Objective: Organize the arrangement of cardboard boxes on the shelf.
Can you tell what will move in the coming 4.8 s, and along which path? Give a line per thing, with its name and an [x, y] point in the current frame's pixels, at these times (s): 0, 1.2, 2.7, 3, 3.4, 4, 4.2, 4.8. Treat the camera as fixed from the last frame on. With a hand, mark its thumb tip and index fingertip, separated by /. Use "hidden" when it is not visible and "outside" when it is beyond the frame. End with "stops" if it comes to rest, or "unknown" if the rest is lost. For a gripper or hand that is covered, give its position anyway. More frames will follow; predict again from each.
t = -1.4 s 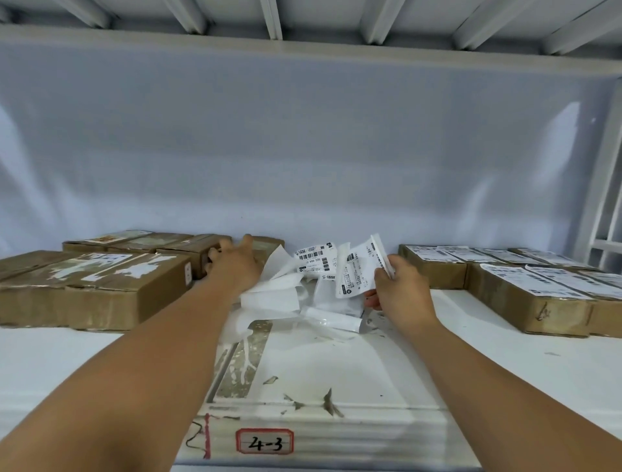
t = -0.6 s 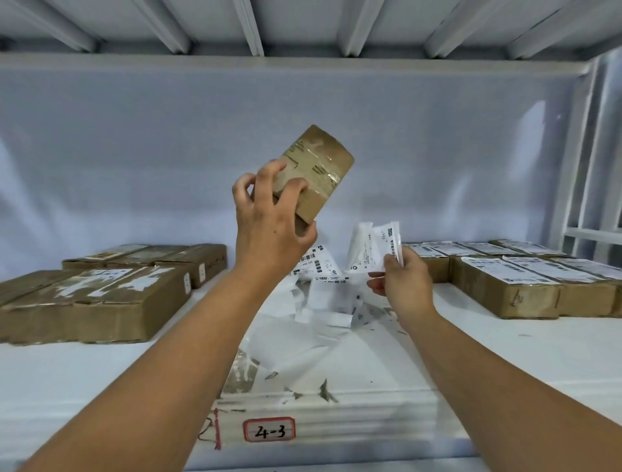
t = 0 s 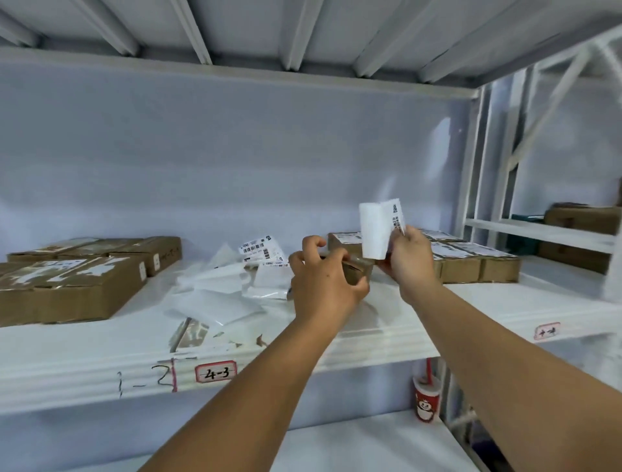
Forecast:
small taped cardboard box: [354, 270] [350, 293] stops
printed shipping label: [381, 228] [355, 268] [347, 247] [356, 247] [357, 248] [354, 256] [356, 259] [354, 265]
white label backing sheet: hidden [362, 283] [221, 268] [226, 260] [203, 276] stops
left hand: [365, 272]/[348, 260] [330, 241]/[334, 252] [213, 273]/[220, 262] [240, 251]/[244, 238] [329, 260]/[341, 242] [345, 259]/[335, 225] [342, 258]/[338, 230] [341, 265]/[347, 260]
right hand: [391, 233]/[383, 238] [354, 255]/[355, 249] [359, 245]/[359, 229] [366, 241]/[366, 224] [371, 235]/[370, 231] [365, 260]/[364, 246] [364, 260]/[363, 246] [363, 253]/[361, 247]

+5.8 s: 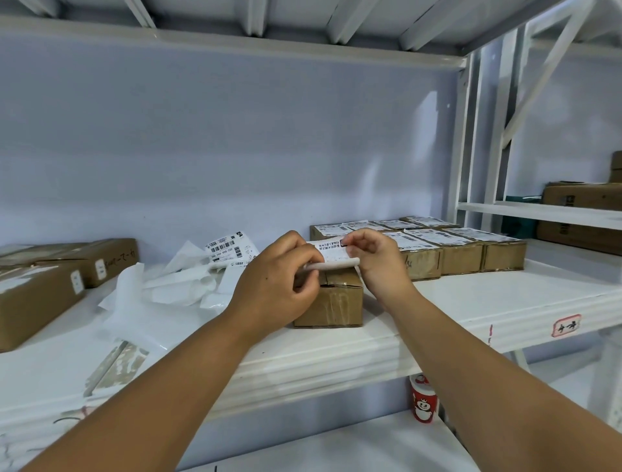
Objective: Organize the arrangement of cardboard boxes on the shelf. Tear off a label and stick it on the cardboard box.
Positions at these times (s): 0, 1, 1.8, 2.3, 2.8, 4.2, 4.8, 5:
printed shipping label: [330, 254] [327, 255] [323, 256] [321, 257] [323, 262] [310, 260] [327, 269] [329, 269]
left hand: [316, 268]/[320, 267] [311, 262]/[322, 261] [306, 269]/[321, 271] [306, 271]/[319, 273] [305, 272]/[318, 276] [330, 274]/[342, 277] [316, 274]/[337, 259] [326, 279]/[334, 264]
right hand: [348, 252]/[343, 245] [344, 260]/[330, 238] [340, 253]/[333, 239] [335, 262]/[332, 238] [334, 266]/[331, 240] [328, 267]/[313, 261] [327, 266]/[319, 251] [329, 265]/[327, 241]

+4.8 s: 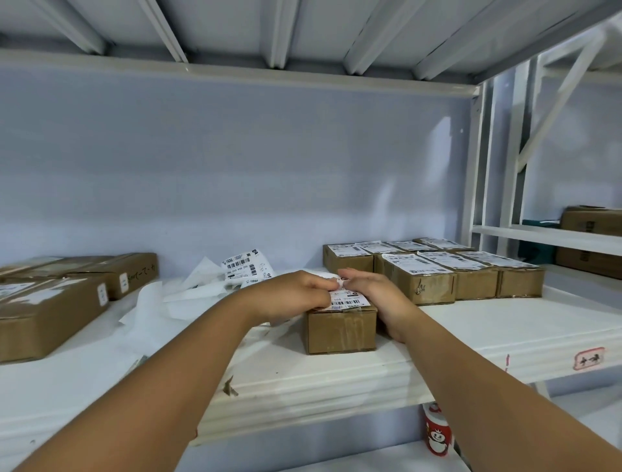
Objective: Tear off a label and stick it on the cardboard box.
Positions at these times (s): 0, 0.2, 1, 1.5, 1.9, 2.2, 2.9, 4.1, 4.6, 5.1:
small taped cardboard box: [340, 321] [340, 321] [340, 321] [340, 321] [340, 321] [340, 321] [324, 311] [361, 273] [360, 286] [357, 282]
printed shipping label: [344, 296] [345, 296] [357, 298] [357, 298] [357, 298] [357, 298] [319, 287] [360, 253] [359, 266] [359, 263]
left hand: [330, 296]/[350, 281] [340, 301]/[348, 286] [355, 297]/[334, 276] [378, 315]/[340, 279] [354, 312]/[370, 288] [326, 316]/[355, 300] [309, 309]/[291, 266] [356, 275]/[348, 248] [354, 275]/[357, 263] [354, 272]/[343, 271]
right hand: [341, 287]/[332, 272] [342, 286]/[341, 262] [345, 290]/[329, 279] [345, 289]/[330, 276] [344, 281]/[339, 281] [341, 285]/[334, 270] [341, 279]/[336, 284] [385, 254]/[381, 251] [381, 259]/[375, 270] [357, 284]/[350, 273]

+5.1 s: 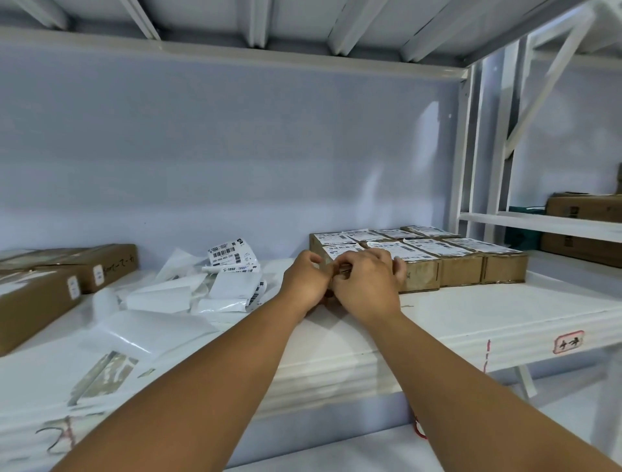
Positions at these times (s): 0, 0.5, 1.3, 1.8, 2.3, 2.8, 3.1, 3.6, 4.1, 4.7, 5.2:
small taped cardboard box: [340, 271] [341, 270] [358, 270] stops
long white backing paper strip: hidden hidden [155, 297] [153, 297] [141, 298] [132, 302] [127, 305] [146, 271] [156, 260] [142, 265] [148, 265]
printed shipping label: hidden hidden [247, 290] [229, 294] [228, 295] [232, 295] [230, 297] [225, 301] [225, 299] [225, 304] [222, 306]
left hand: [337, 260]/[326, 260] [340, 274]/[340, 260] [238, 297]/[238, 269] [214, 306]/[223, 282] [208, 293]/[222, 289] [232, 300]/[242, 262] [235, 302]/[227, 285] [211, 277]/[204, 278] [208, 273]/[202, 274] [211, 281]/[216, 277] [208, 281]/[206, 285]
right hand: [340, 272]/[333, 261] [348, 269]/[339, 256] [310, 274]/[298, 273] [256, 298]/[230, 287] [236, 305]/[239, 278] [247, 310]/[225, 280] [239, 314]/[229, 308] [236, 308]/[249, 312] [237, 299]/[249, 310] [221, 291]/[245, 304] [224, 289]/[241, 303]

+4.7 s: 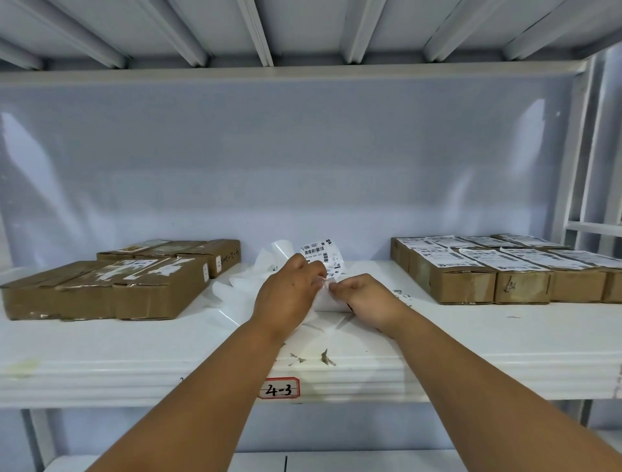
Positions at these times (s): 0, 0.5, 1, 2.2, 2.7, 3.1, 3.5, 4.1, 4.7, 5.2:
long white backing paper strip: [276, 257] [283, 258] [291, 250] [277, 283] [248, 283] [258, 290] [252, 274] stops
printed shipping label: [330, 297] [328, 298] [328, 295] [322, 296] [322, 299] [318, 303] [311, 302] [319, 293] [371, 258] [345, 271]
strip of printed labels: [324, 260] [322, 260] [323, 260] [322, 262] [322, 264] [321, 267] [321, 266] [321, 263] [320, 267] [314, 271]
left hand: [320, 275]/[321, 272] [317, 275]/[314, 279] [309, 280]/[312, 283] [252, 296]/[265, 297] [231, 285]/[245, 273] [248, 290]/[256, 267] [293, 305]/[279, 292] [292, 302]/[296, 295] [282, 295]/[298, 278] [190, 276]/[172, 266]
right hand: [328, 284]/[352, 297] [330, 283]/[348, 297] [338, 286]/[356, 291] [335, 280]/[337, 298] [332, 279]/[335, 298] [311, 291]/[328, 313] [307, 319]/[310, 316] [332, 288]/[336, 303] [369, 258]/[363, 252] [356, 280]/[341, 274]

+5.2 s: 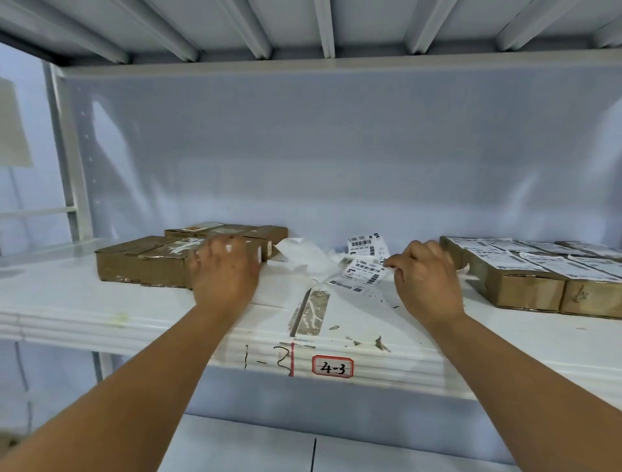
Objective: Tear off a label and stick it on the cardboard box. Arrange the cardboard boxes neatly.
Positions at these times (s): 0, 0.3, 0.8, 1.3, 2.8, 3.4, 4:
printed shipping label: [397, 265] [395, 230] [392, 238] [431, 237] [456, 253] [463, 241] [450, 230]
cardboard box with torn label residue: [224, 255] [226, 260] [224, 253] [274, 216] [480, 309] stops
left hand: [250, 256]/[234, 246] [238, 267]/[208, 253] [246, 265]/[214, 236] [293, 249]/[263, 213] [452, 263]/[445, 241] [442, 267]/[442, 267] [451, 264]/[446, 263]
right hand: [408, 275]/[393, 267] [403, 276]/[392, 276] [398, 268]/[400, 267] [440, 255]/[426, 234] [473, 264]/[471, 266] [464, 269]/[500, 256] [479, 269]/[495, 249]

